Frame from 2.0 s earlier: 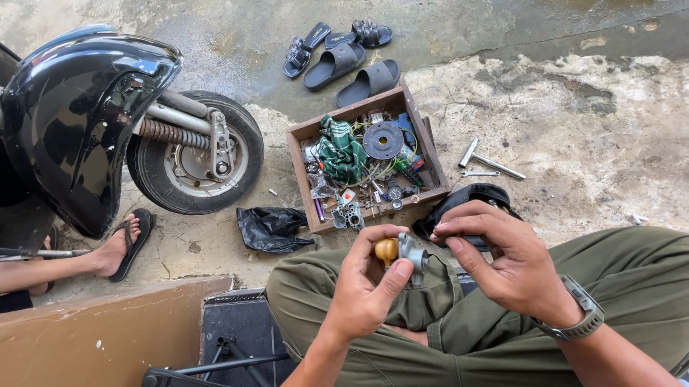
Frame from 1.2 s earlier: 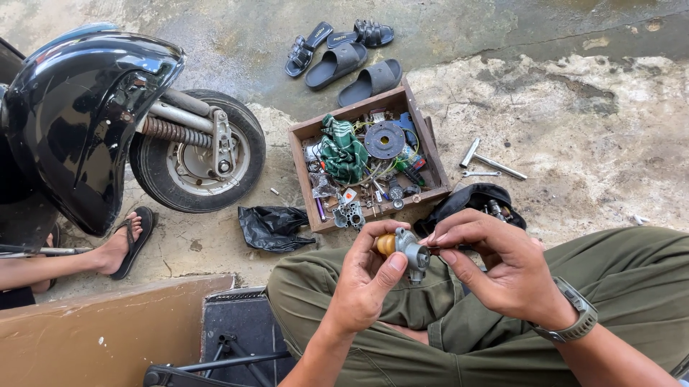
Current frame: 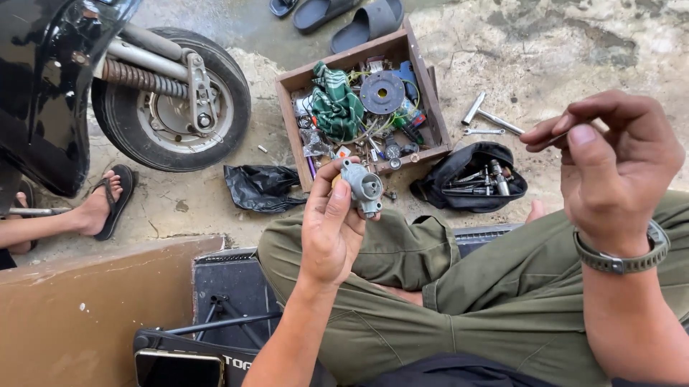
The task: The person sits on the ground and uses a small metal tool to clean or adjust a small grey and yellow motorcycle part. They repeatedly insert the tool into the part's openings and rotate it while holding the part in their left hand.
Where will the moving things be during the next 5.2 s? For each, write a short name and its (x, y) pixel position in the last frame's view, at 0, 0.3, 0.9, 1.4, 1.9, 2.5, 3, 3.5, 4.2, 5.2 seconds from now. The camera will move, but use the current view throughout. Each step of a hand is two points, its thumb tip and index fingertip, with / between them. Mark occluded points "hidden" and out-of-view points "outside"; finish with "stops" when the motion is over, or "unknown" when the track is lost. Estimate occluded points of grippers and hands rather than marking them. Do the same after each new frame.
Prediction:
grey carburetor part with yellow float: (361, 188) (363, 191) (364, 197) (352, 196) (357, 196) (361, 197) (320, 184) (311, 184) stops
thin dark metal pick tool: (558, 138) (528, 124) hidden hidden hidden hidden hidden hidden hidden hidden
small silver metal rod: (484, 131) (484, 131) (484, 131) (484, 131) (478, 130) (456, 123) (454, 136) (452, 134) stops
left hand: (342, 186)/(348, 163) (344, 189)/(352, 165) (345, 197)/(353, 173) (334, 188)/(347, 177) (341, 195)/(351, 174) (345, 195)/(354, 173) (298, 185)/(309, 167) (289, 183)/(302, 164) stops
right hand: (577, 122)/(576, 110) (543, 110)/(530, 101) (496, 128)/(502, 133) (494, 133)/(495, 140) (482, 139)/(491, 139) (467, 122)/(464, 129) (455, 133)/(456, 147) (458, 132)/(456, 139) (467, 130)/(460, 130) (464, 126)/(460, 133)

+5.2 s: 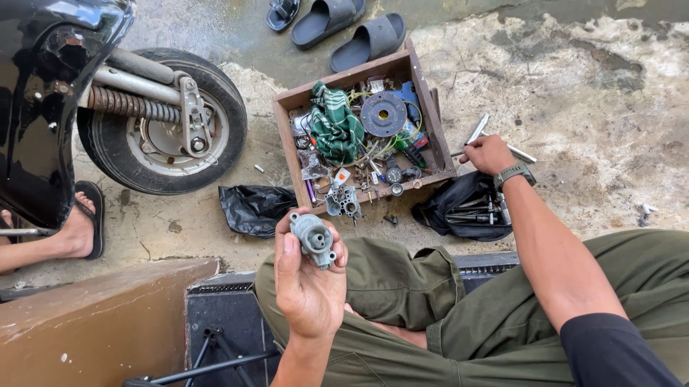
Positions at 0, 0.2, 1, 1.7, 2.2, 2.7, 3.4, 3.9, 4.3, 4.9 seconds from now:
grey carburetor part with yellow float: (313, 238) (312, 238) (320, 242) (318, 247) (321, 245) (328, 238) (294, 237) (281, 236) (305, 239) (313, 244)
small silver metal rod: (458, 154) (457, 149) (462, 124) hidden hidden hidden hidden hidden hidden hidden
left hand: (290, 241)/(305, 216) (289, 239)/(305, 215) (297, 241)/(314, 219) (296, 243)/(312, 220) (300, 240)/(316, 221) (306, 234)/(324, 216) (270, 238)/(289, 216) (258, 236)/(279, 214) (283, 239)/(303, 216) (290, 243)/(310, 219)
right hand: (469, 150)/(464, 156) (474, 147)/(466, 151) (475, 117)/(471, 125) (490, 12)/(499, 9) (471, 83)/(471, 77) (511, 112)/(498, 111) (470, 151)/(468, 158) (431, 154)/(425, 159) (501, 179)/(501, 185) (492, 191)/(499, 200)

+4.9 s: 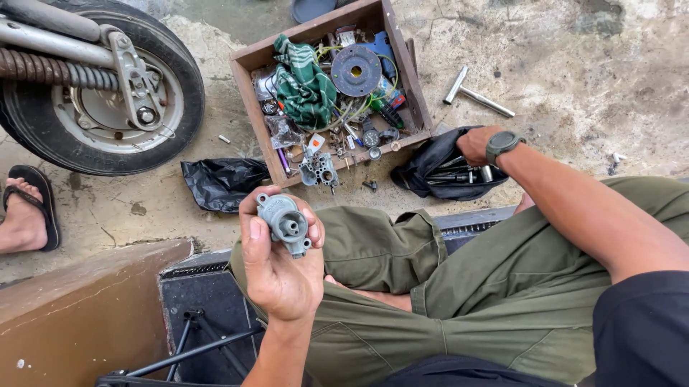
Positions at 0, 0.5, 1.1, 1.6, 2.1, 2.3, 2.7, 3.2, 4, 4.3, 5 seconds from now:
grey carburetor part with yellow float: (285, 224) (295, 227) (296, 228) (294, 230) (292, 231) (291, 231) (312, 225) (334, 221) (375, 230) (368, 224) (383, 214)
thin dark metal pick tool: hidden hidden hidden hidden hidden hidden hidden (459, 129) hidden hidden (425, 195)
left hand: (258, 225)/(279, 195) (269, 227)/(288, 199) (268, 230)/(288, 201) (267, 233)/(286, 203) (264, 232)/(286, 202) (263, 231)/(284, 201) (286, 226)/(305, 198) (314, 223)/(325, 192) (398, 243)/(366, 204) (391, 239)/(348, 201) (390, 238)/(379, 215)
right hand: (471, 149)/(479, 157) (462, 155)/(467, 158) (462, 147)/(470, 154) (465, 144)/(476, 153) (469, 146)/(477, 152) (474, 137)/(476, 141) (484, 87)/(465, 96) (452, 114)/(447, 96) (410, 233)/(373, 201) (415, 195)/(382, 182) (465, 180)/(464, 166)

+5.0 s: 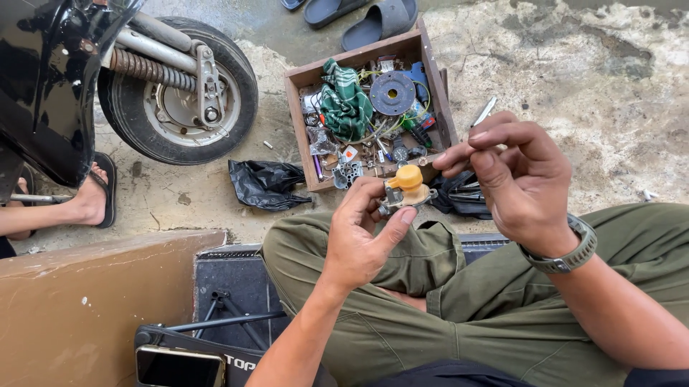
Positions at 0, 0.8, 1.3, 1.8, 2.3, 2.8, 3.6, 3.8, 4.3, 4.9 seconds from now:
grey carburetor part with yellow float: (407, 189) (416, 198) (422, 203) (395, 187) (256, 176) (243, 171) (282, 178) (243, 201) (277, 193) (355, 186)
thin dark metal pick tool: (444, 167) (465, 181) (465, 183) (543, 114) (495, 99) (470, 116) hidden hidden hidden hidden
left hand: (411, 209)/(403, 192) (410, 214)/(407, 186) (418, 224)/(407, 199) (383, 205)/(383, 183) (235, 199)/(257, 173) (223, 196)/(246, 170) (262, 195)/(280, 184) (214, 221)/(246, 191) (256, 206)/(264, 187) (336, 188)/(349, 181)
right hand: (478, 154)/(477, 143) (470, 188)/(487, 174) (476, 190)/(490, 180) (564, 104)/(579, 101) (512, 89)/(505, 80) (485, 106)/(473, 99) (502, 143)/(496, 155) (490, 164)/(494, 175) (487, 190)/(490, 183) (486, 199)/(483, 186)

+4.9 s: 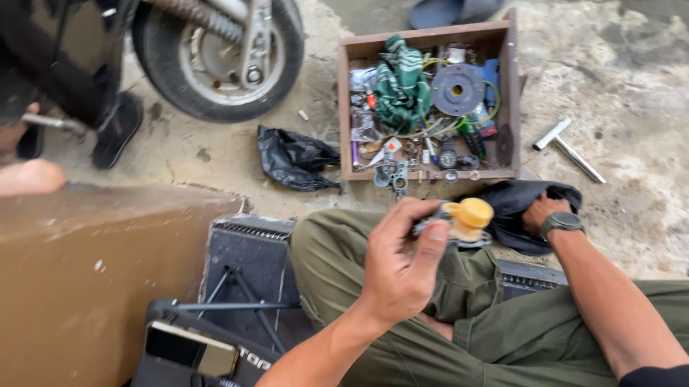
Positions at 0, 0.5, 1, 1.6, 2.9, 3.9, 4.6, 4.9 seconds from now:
grey carburetor part with yellow float: (458, 223) (481, 239) (532, 299) (508, 267) (492, 243) (477, 229) (481, 235) (482, 239)
screwdriver with yellow and brown handle: hidden hidden hidden hidden (617, 206) (575, 201) (581, 233) (586, 225)
left hand: (440, 225)/(443, 209) (464, 249)/(466, 219) (531, 308)/(529, 274) (504, 266)/(501, 248) (474, 236)/(481, 230) (462, 228)/(459, 221) (464, 235)/(462, 223) (465, 238)/(463, 223)
right hand: (525, 220)/(524, 204) (531, 206)/(540, 215) (520, 220)/(535, 212) (532, 202)/(536, 197) (594, 203)/(596, 206) (562, 221)/(576, 221) (552, 222)/(579, 226) (547, 213)/(574, 225)

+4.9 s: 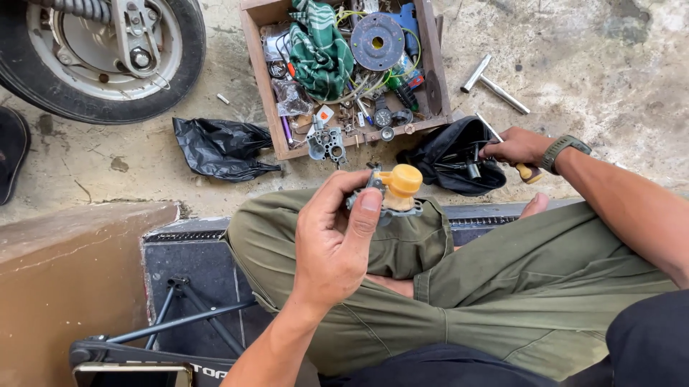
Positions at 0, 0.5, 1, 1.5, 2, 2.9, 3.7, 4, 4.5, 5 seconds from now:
grey carburetor part with yellow float: (393, 192) (379, 184) (377, 178) (370, 176) (365, 171) (405, 175) (422, 178) (429, 185) (431, 191) (431, 196)
thin dark metal pick tool: hidden hidden hidden hidden hidden (533, 83) (482, 190) (481, 196) (485, 198) (495, 204)
screwdriver with yellow and brown handle: (514, 157) (533, 127) (474, 150) (479, 52) hidden hidden hidden hidden hidden hidden
left hand: (372, 195)/(375, 180) (358, 188)/(364, 175) (354, 178)/(362, 166) (343, 176)/(356, 167) (337, 169)/(350, 162) (381, 176)/(388, 166) (412, 201)/(404, 167) (420, 208)/(416, 165) (441, 215)/(429, 168) (439, 215)/(431, 166)
right hand: (478, 153)/(503, 159) (500, 120)/(499, 133) (460, 129)/(469, 143) (471, 30)/(471, 40) unknown

